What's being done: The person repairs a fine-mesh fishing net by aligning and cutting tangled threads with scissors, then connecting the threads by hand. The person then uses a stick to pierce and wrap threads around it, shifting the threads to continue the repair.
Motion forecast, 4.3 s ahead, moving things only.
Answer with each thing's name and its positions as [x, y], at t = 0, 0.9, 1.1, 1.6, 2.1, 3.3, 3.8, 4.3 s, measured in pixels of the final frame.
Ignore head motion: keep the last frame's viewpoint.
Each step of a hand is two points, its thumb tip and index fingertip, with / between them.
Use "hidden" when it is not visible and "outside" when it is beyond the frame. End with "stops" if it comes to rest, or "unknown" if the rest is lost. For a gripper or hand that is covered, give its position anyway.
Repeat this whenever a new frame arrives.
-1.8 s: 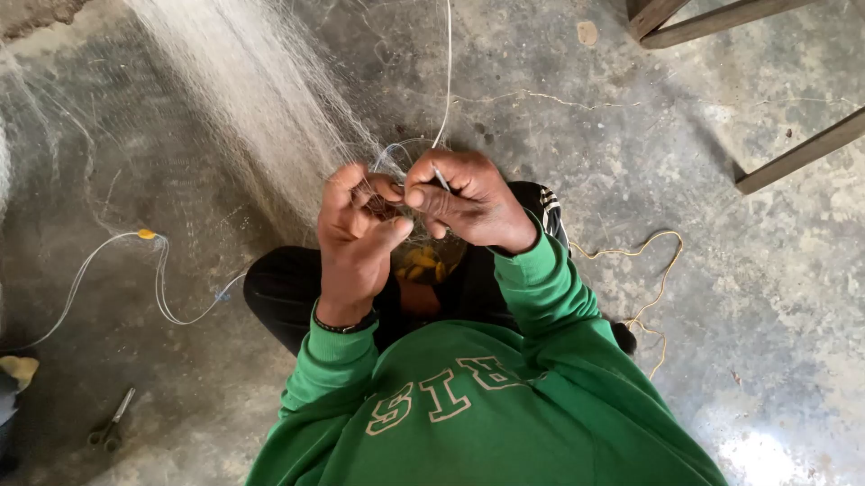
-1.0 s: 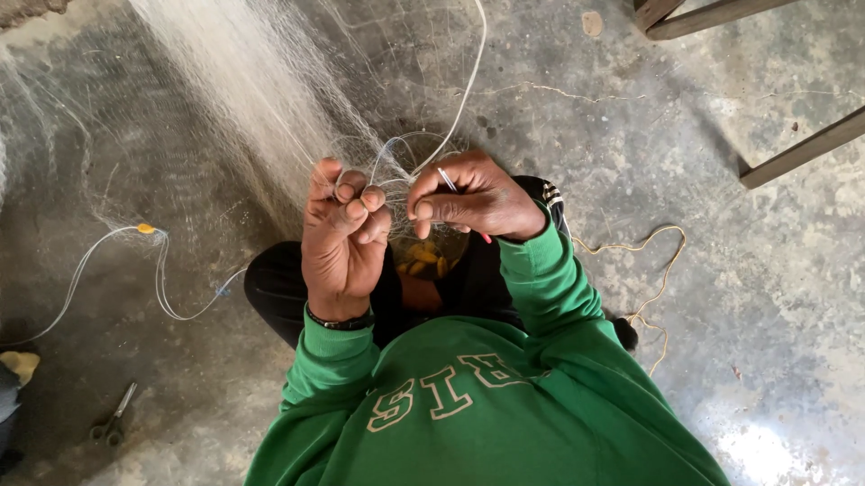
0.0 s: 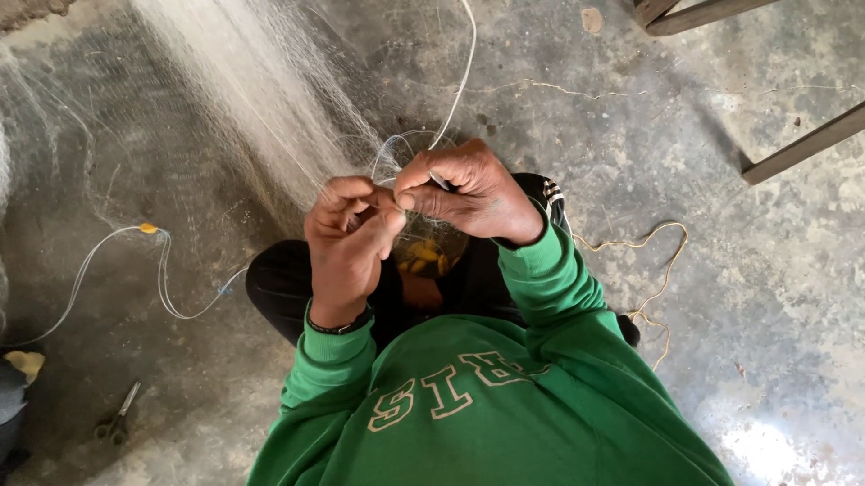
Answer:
small red-handled scissors: [443, 185] [494, 198] [531, 198] [535, 207] [532, 205] [534, 201] [533, 201] [528, 209]
left hand: [397, 217]/[373, 194] [379, 211]/[353, 193] [383, 208]/[358, 189] [382, 203]/[361, 208] [391, 218]/[374, 203] [400, 211]/[375, 196] [391, 215]/[372, 197] [378, 179]/[380, 172]
right hand: [396, 198]/[386, 190] [483, 184]/[477, 194] [530, 188]/[528, 190] [544, 198]/[535, 206] [543, 194]/[531, 200] [541, 189]/[531, 193] [540, 187]/[529, 190] [529, 195]/[517, 198]

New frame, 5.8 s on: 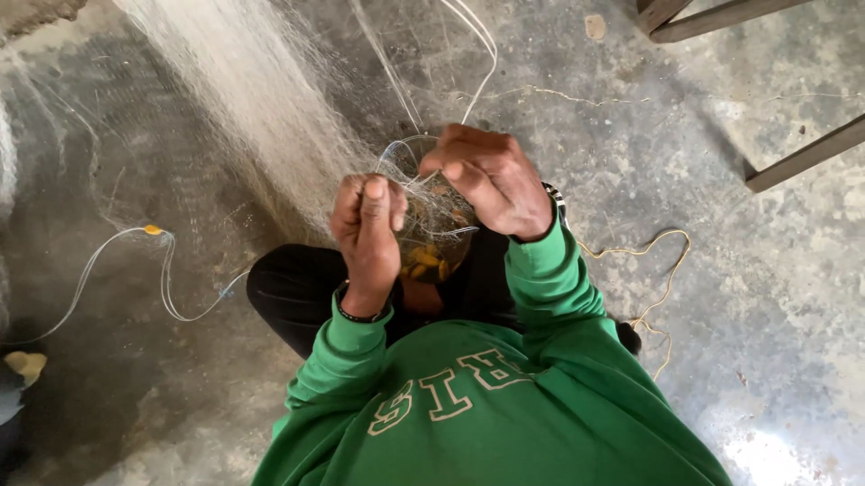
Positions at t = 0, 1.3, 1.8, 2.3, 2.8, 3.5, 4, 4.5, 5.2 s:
small red-handled scissors: hidden [437, 200] [435, 196] [434, 193] [438, 196] [440, 190] [423, 185] [420, 184] [430, 187]
left hand: [374, 185]/[393, 200] [412, 211]/[405, 200] [400, 206]/[398, 214] [398, 211]/[400, 211] [418, 210]/[413, 219] [421, 207]/[411, 225] [421, 213]/[408, 229] [417, 220]/[405, 227] [419, 220]/[404, 234]
right hand: [455, 163]/[432, 180] [439, 204]/[393, 177] [442, 199]/[402, 172] [447, 205]/[410, 171] [442, 204]/[417, 170] [437, 199]/[441, 197] [439, 182]/[432, 179] [431, 177]/[445, 187] [426, 194]/[437, 189]

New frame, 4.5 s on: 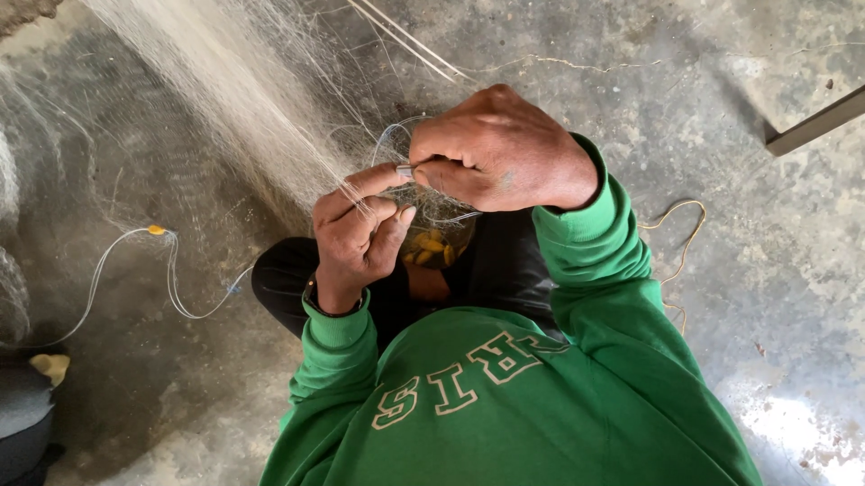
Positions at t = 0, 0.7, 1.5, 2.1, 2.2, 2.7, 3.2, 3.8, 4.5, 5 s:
small red-handled scissors: [408, 171] [419, 174] [414, 182] [486, 186] [486, 175] [496, 196] [545, 168] [533, 175] [522, 180] [525, 181]
left hand: [408, 210]/[397, 218] [409, 211]/[396, 226] [412, 218]/[393, 231] [376, 214]/[386, 223] [371, 211]/[382, 213] [371, 197]/[381, 203] [327, 186]/[335, 200] [395, 198]/[375, 181] [359, 180]/[364, 177] [390, 188]/[369, 177]
right hand: [420, 163]/[435, 173] [416, 182]/[426, 176] [415, 185]/[437, 188] [466, 163]/[464, 167] [475, 145]/[472, 145] [516, 168]/[498, 176] [572, 119]/[557, 134] [556, 128]/[541, 140] [545, 133]/[531, 146] [547, 131]/[533, 144]

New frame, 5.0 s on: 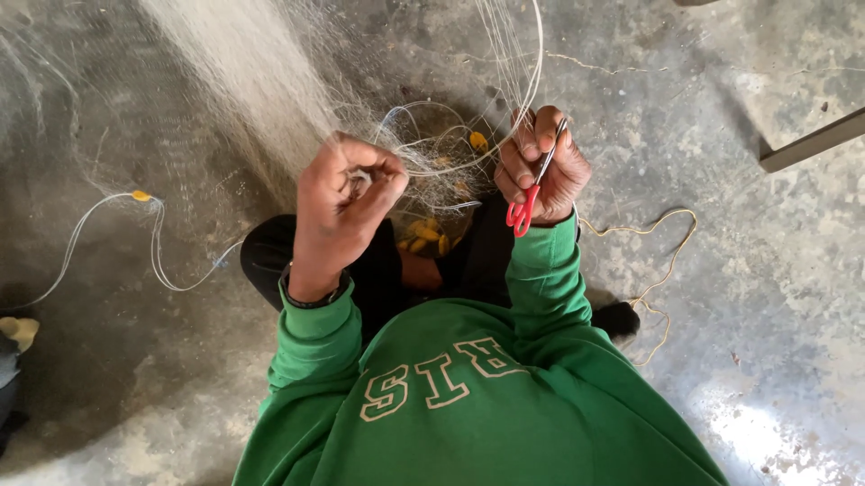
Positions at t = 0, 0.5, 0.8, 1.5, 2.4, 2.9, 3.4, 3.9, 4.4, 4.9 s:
white fine-mesh fishing net: [281, 94] [283, 87] [283, 83] [288, 85] [298, 81] [303, 79] [308, 79] [305, 81] [303, 77] [298, 80]
small red-handled scissors: [538, 181] [530, 183] [528, 181] [526, 177] [476, 158] [443, 163] [437, 160] [435, 163] [452, 167] [500, 179]
left hand: [403, 176]/[383, 163] [389, 176]/[362, 161] [387, 176]/[366, 166] [407, 176]/[382, 189] [426, 191]/[395, 193] [436, 192]/[404, 194] [442, 189]/[412, 192] [437, 189]/[405, 191] [400, 180]/[378, 176] [402, 165]/[386, 166]
right hand: [566, 132]/[550, 144] [555, 136]/[538, 148] [552, 134]/[535, 147] [553, 129]/[535, 142] [475, 159]/[476, 159] [450, 162]/[451, 161] [445, 158]/[451, 165] [450, 158]/[454, 174] [451, 174]/[448, 173] [495, 170]/[488, 174]

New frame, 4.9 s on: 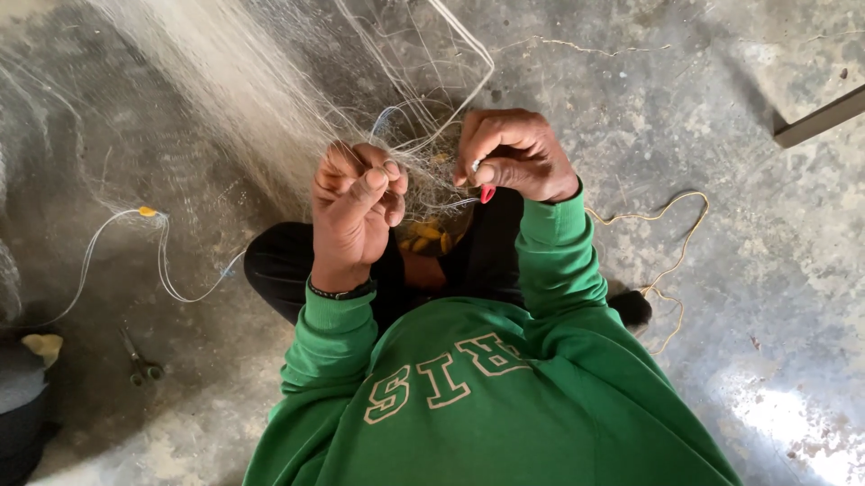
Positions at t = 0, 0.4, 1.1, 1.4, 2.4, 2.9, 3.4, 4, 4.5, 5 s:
small red-handled scissors: [482, 184] [487, 181] [474, 168] [477, 158] [433, 166] [414, 171] [411, 174] [408, 176] [440, 152] [466, 176]
left hand: [383, 175]/[367, 177] [403, 169]/[370, 188] [383, 174]/[356, 193] [388, 183]/[364, 191] [389, 185]/[366, 196] [393, 190]/[369, 202] [398, 190]/[369, 203] [399, 190]/[370, 198] [386, 196]/[366, 206] [370, 192]/[359, 195]
right hand: [475, 176]/[470, 179] [482, 170]/[478, 172] [466, 154]/[464, 153] [485, 151]/[482, 142] [440, 163]/[436, 162] [422, 165]/[430, 166] [418, 166]/[430, 172] [424, 165]/[428, 178] [462, 138]/[452, 163] [478, 158]/[465, 157]

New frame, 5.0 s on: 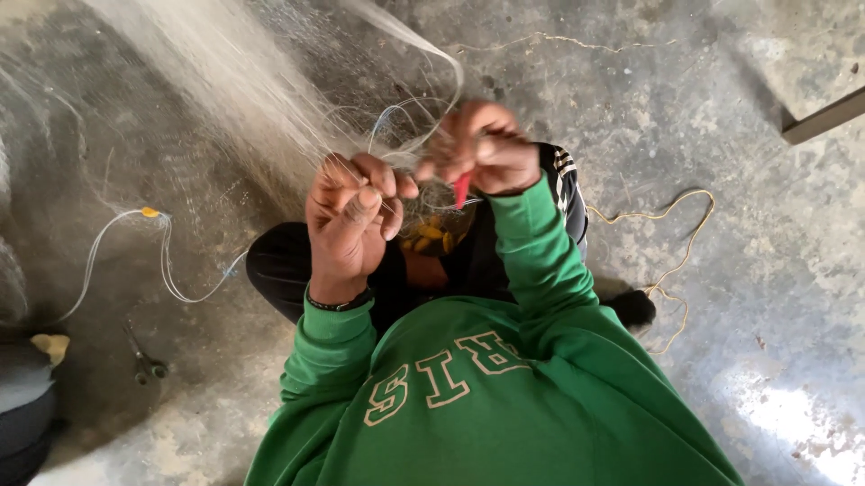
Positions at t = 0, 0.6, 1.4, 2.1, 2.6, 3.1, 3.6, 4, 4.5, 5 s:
white fine-mesh fishing net: [262, 100] [258, 117] [250, 134] [263, 136] [255, 140] [258, 142] [265, 138] stops
small red-handled scissors: [468, 175] [535, 172] [513, 198] [527, 211] [520, 200] [481, 248] [457, 258] [459, 252] [434, 248] [436, 248]
left hand: [370, 193]/[359, 196] [347, 203]/[329, 188] [322, 247]/[300, 229] [374, 236]/[333, 218] [392, 228]/[352, 219] [401, 233]/[374, 231] [406, 230]/[368, 230] [407, 229]/[369, 237] [404, 226]/[367, 233] [414, 225]/[380, 232]
right hand: [480, 157]/[467, 156] [564, 149]/[551, 148] [534, 177]/[521, 177] [548, 190]/[536, 191] [541, 173]/[534, 175] [470, 246]/[470, 243] [432, 257]/[430, 246] [439, 244]/[437, 234] [419, 245]/[419, 233] [422, 241]/[422, 236]

